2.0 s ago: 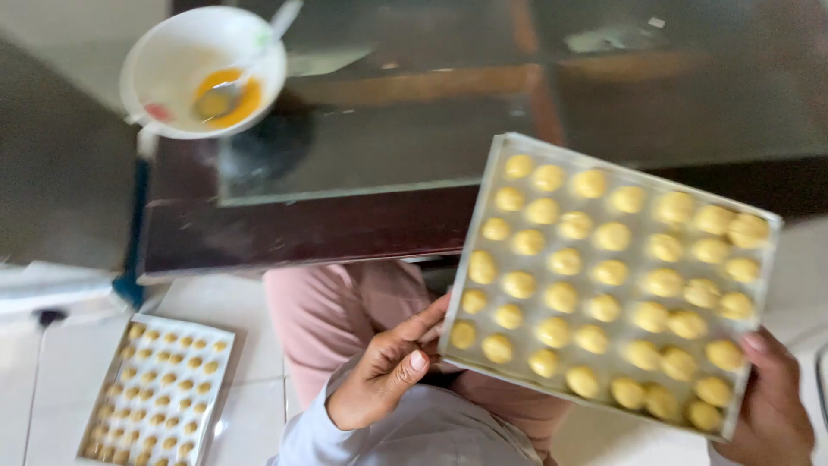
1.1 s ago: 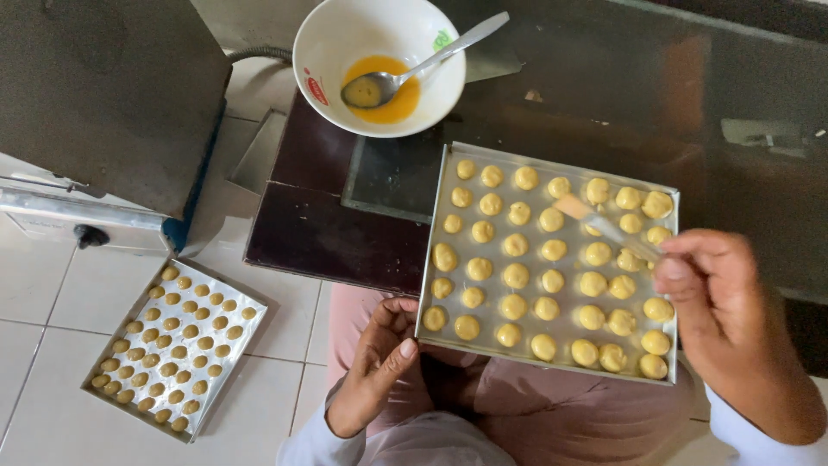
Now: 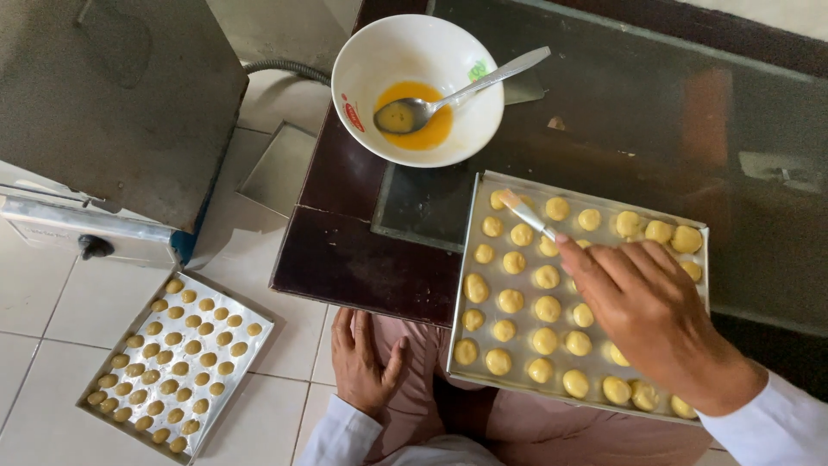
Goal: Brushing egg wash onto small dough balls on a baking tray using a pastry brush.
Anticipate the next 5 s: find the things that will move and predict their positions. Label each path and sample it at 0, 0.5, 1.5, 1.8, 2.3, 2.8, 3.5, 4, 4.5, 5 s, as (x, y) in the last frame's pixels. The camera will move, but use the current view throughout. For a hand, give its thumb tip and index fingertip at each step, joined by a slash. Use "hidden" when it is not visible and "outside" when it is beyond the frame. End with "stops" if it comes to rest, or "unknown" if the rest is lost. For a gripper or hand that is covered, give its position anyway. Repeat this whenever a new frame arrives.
pastry brush with clear handle: (559, 239) (569, 228) (511, 124) (545, 137) (572, 211) (573, 198) (547, 251) (575, 270) (581, 230) (556, 267)
right hand: (579, 267)/(562, 239) (597, 253)/(586, 228) (516, 131)/(511, 116) (584, 129)/(557, 134) (579, 229)/(575, 206) (589, 193)/(574, 195) (546, 280)/(544, 267) (577, 286)/(580, 273) (596, 227)/(584, 228) (555, 288)/(554, 278)

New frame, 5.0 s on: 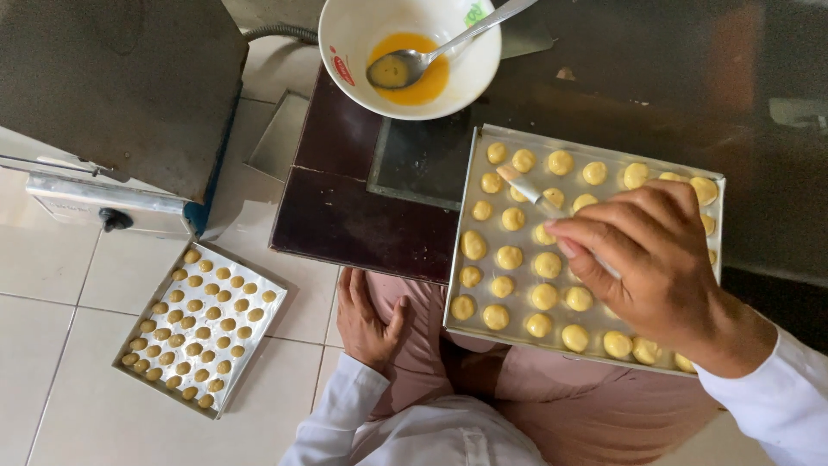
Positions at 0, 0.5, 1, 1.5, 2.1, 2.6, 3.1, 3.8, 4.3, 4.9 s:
pastry brush with clear handle: (558, 217) (551, 243) (547, 233) (529, 288) (556, 253) (524, 326) (536, 306) (504, 348) (575, 331) (518, 379)
right hand: (557, 239)/(556, 229) (553, 262)/(554, 254) (552, 250)/(544, 240) (536, 308)/(520, 296) (584, 244)/(561, 247) (535, 356)/(516, 333) (550, 342)/(539, 320) (500, 380)/(495, 359) (611, 339)/(583, 338) (524, 414)/(514, 391)

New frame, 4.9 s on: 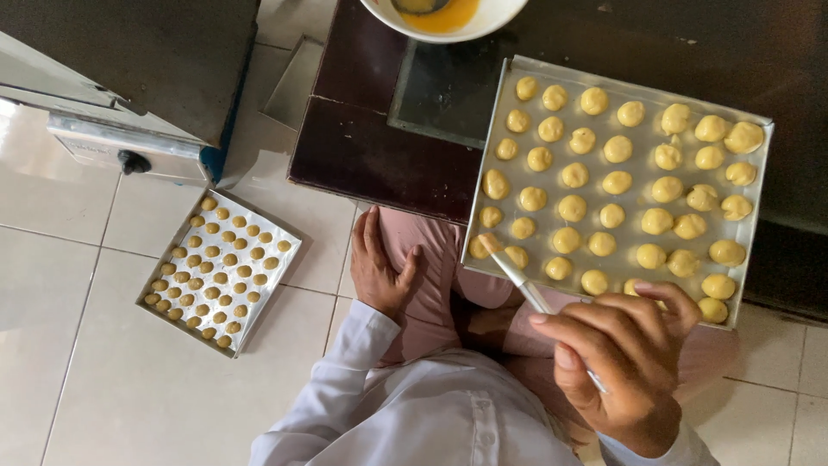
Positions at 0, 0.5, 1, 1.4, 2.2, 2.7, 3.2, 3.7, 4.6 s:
pastry brush with clear handle: (543, 308) (530, 319) (592, 299) (533, 338) (536, 303) (674, 63) outside outside (652, 138)
right hand: (549, 340)/(538, 320) (531, 344)/(523, 330) (634, 300)/(605, 301) (531, 369)/(526, 354) (539, 337)/(531, 315) (705, 82)/(681, 60) outside outside (654, 162)/(645, 144)

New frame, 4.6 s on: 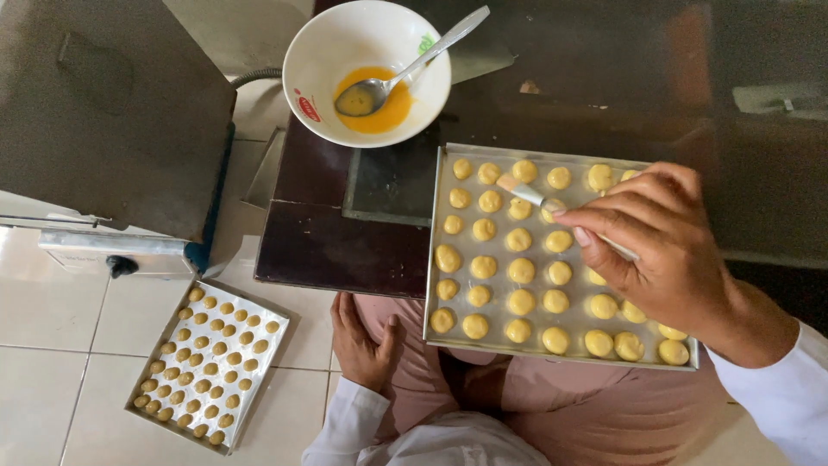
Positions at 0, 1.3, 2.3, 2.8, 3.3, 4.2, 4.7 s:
pastry brush with clear handle: (568, 215) (551, 231) (539, 278) (547, 293) (541, 294) (540, 342) (525, 371)
right hand: (573, 236)/(564, 220) (559, 256)/(548, 240) (548, 298)/(531, 281) (555, 314)/(538, 296) (545, 311)/(531, 300) (549, 370)/(532, 346) (535, 403)/(516, 378)

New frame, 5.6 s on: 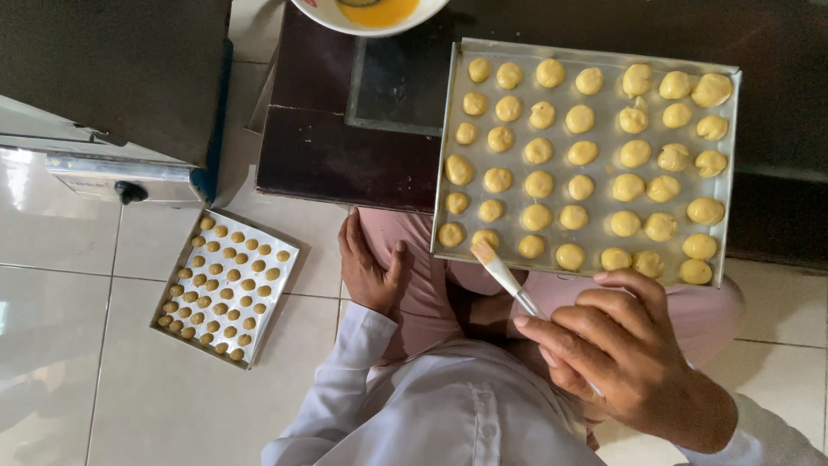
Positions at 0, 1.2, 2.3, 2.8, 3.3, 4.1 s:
pastry brush with clear handle: (533, 312) (572, 291) outside (638, 66) (618, 103) (625, 83)
right hand: (545, 347)/(524, 318) (580, 325)/(564, 301) outside (647, 79)/(634, 65) (620, 122)/(606, 109) (622, 102)/(613, 91)

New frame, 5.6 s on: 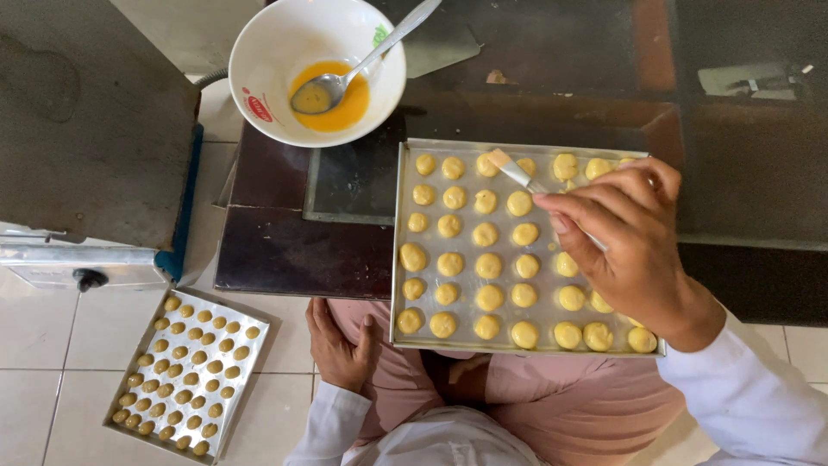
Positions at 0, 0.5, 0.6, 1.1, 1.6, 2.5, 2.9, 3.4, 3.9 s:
pastry brush with clear handle: (546, 198) (538, 251) (555, 258) (548, 246) (533, 258) (533, 286) (533, 299) (565, 262) (563, 252)
right hand: (549, 216)/(537, 202) (540, 281)/(530, 257) (563, 280)/(554, 267) (555, 268)/(544, 250) (536, 282)/(524, 262) (543, 314)/(528, 287) (541, 328)/(529, 302) (588, 250)/(568, 259) (582, 248)/(561, 257)

